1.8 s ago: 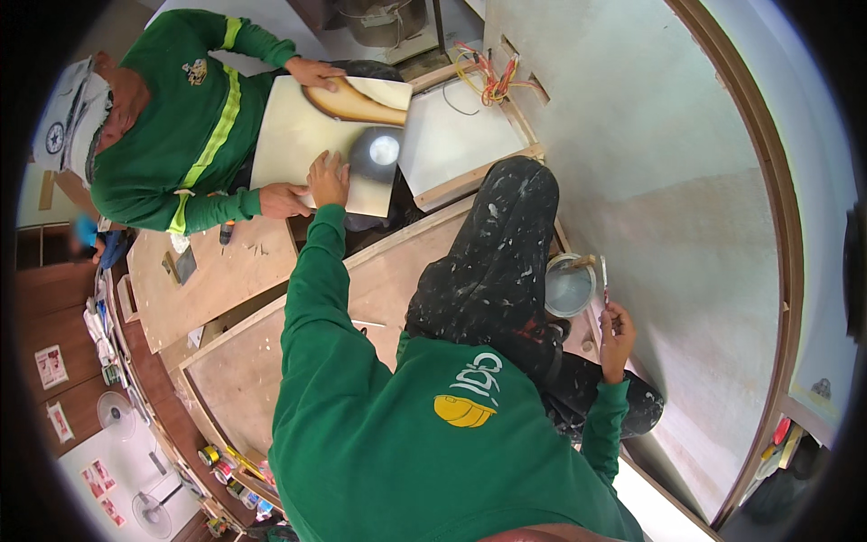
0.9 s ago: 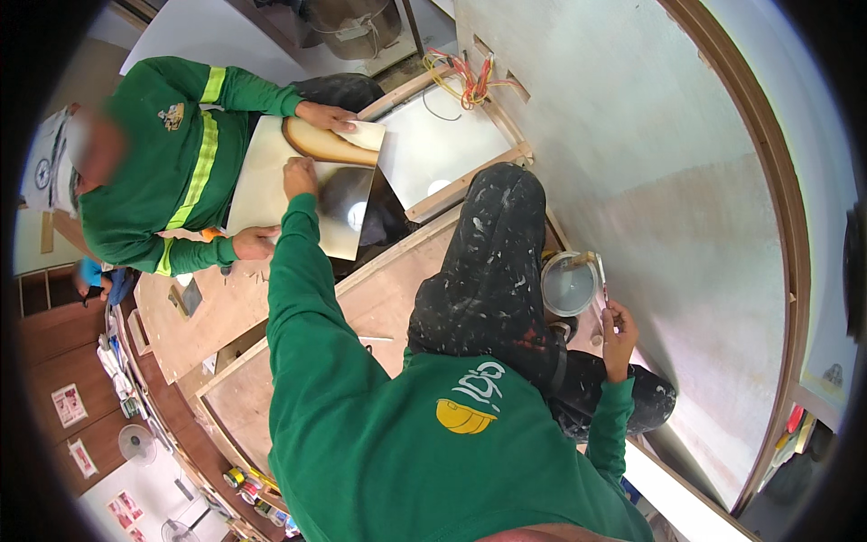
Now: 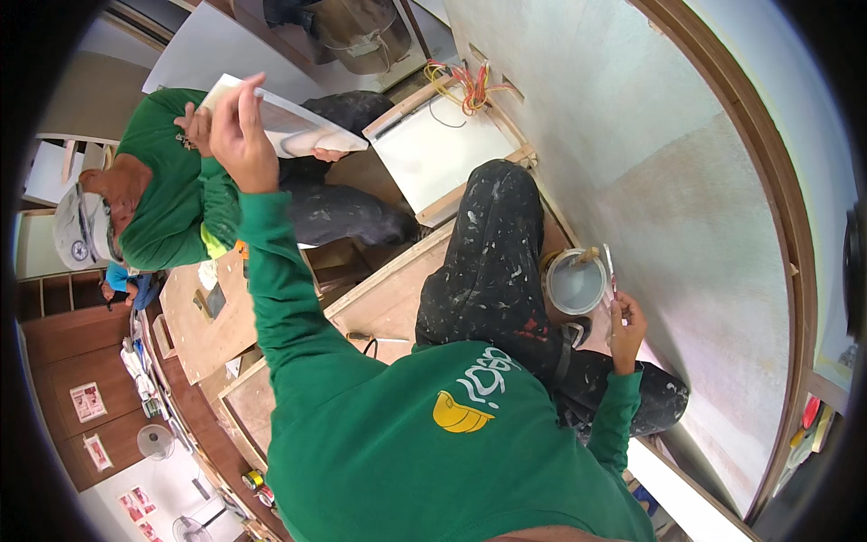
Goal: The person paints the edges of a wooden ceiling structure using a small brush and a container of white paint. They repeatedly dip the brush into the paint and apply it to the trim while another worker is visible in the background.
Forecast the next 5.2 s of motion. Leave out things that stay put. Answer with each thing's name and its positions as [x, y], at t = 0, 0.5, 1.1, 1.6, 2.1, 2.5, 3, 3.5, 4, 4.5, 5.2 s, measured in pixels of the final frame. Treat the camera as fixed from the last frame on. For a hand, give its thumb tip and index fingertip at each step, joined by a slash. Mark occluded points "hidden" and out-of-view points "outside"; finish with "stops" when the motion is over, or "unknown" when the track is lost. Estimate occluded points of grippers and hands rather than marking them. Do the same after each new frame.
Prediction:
small red-handled paintbrush: [614, 282] [616, 279] [602, 285] [596, 284] [596, 287] [593, 283] [597, 285] stops
left hand: [254, 92]/[256, 80] [309, 91]/[272, 87] [482, 291]/[475, 243] [475, 282]/[468, 236] [477, 282]/[472, 236] stops

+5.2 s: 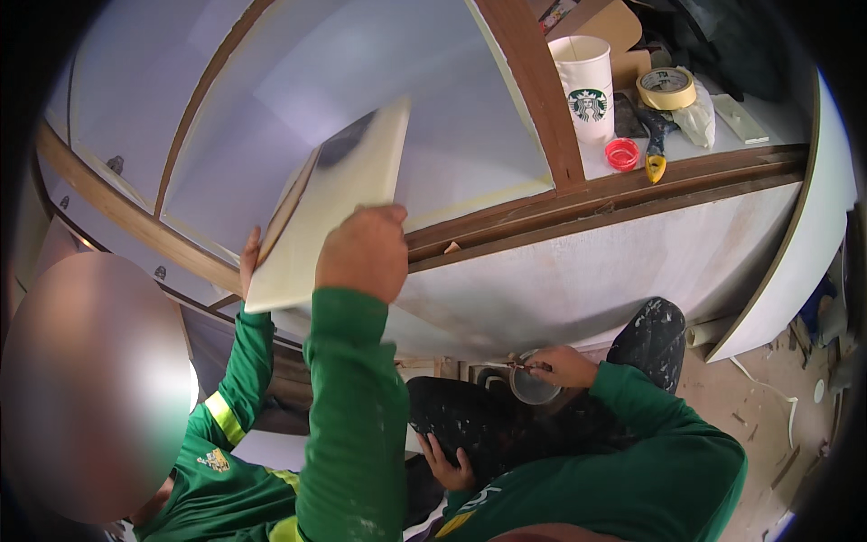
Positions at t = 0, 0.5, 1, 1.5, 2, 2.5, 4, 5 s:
small red-handled paintbrush: [522, 366] [523, 366] [520, 370] [517, 370] [514, 372] [514, 373] [514, 371] [514, 382]
left hand: [461, 449]/[430, 434] [466, 449]/[434, 434] [464, 453]/[432, 438] [459, 454]/[428, 440] [459, 453]/[428, 439] [458, 453]/[427, 440] [453, 445]/[424, 431] [398, 110]/[389, 110]

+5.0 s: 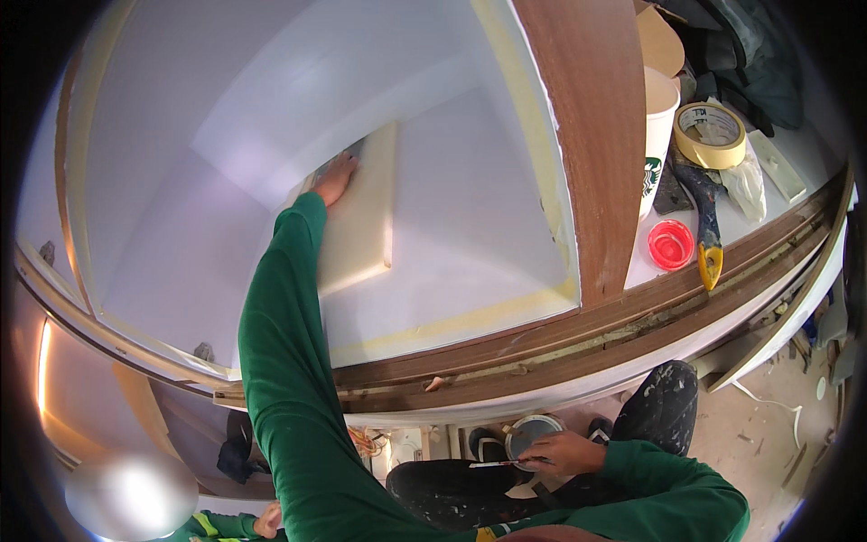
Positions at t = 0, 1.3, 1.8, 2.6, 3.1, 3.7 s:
small red-handled paintbrush: [512, 462] [522, 452] [514, 458] [526, 469] [532, 475] [548, 469]
left hand: [352, 156]/[343, 154] outside/[392, 505] [464, 518]/[421, 518] [344, 477]/[317, 464] [358, 220]/[326, 199] [425, 471]/[460, 378]
right hand: [530, 466]/[521, 459] [534, 459]/[524, 451] [530, 462]/[523, 453] [557, 469]/[551, 471] [562, 484]/[553, 483] [578, 480]/[566, 480]

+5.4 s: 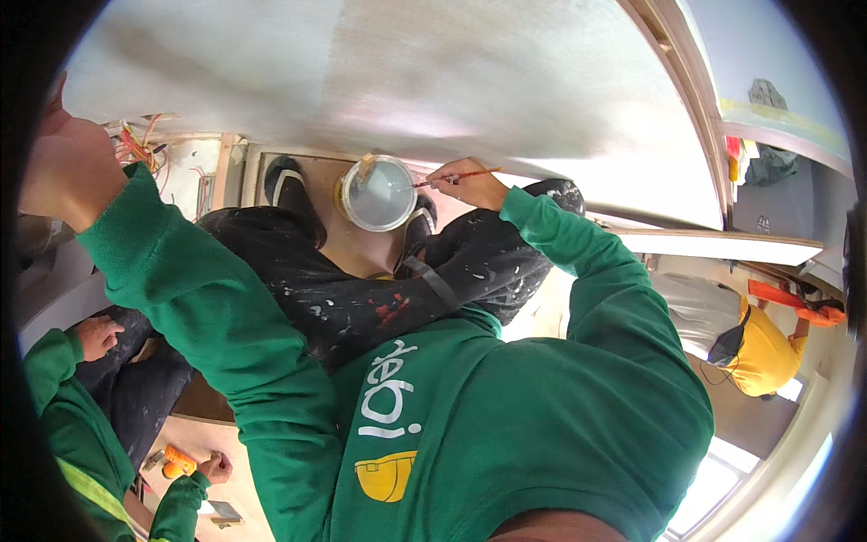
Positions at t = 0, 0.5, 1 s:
small red-handled paintbrush: [454, 178] [472, 181] [435, 195]
right hand: [435, 186]/[429, 183] [452, 186]/[449, 183] [431, 205]/[425, 199]

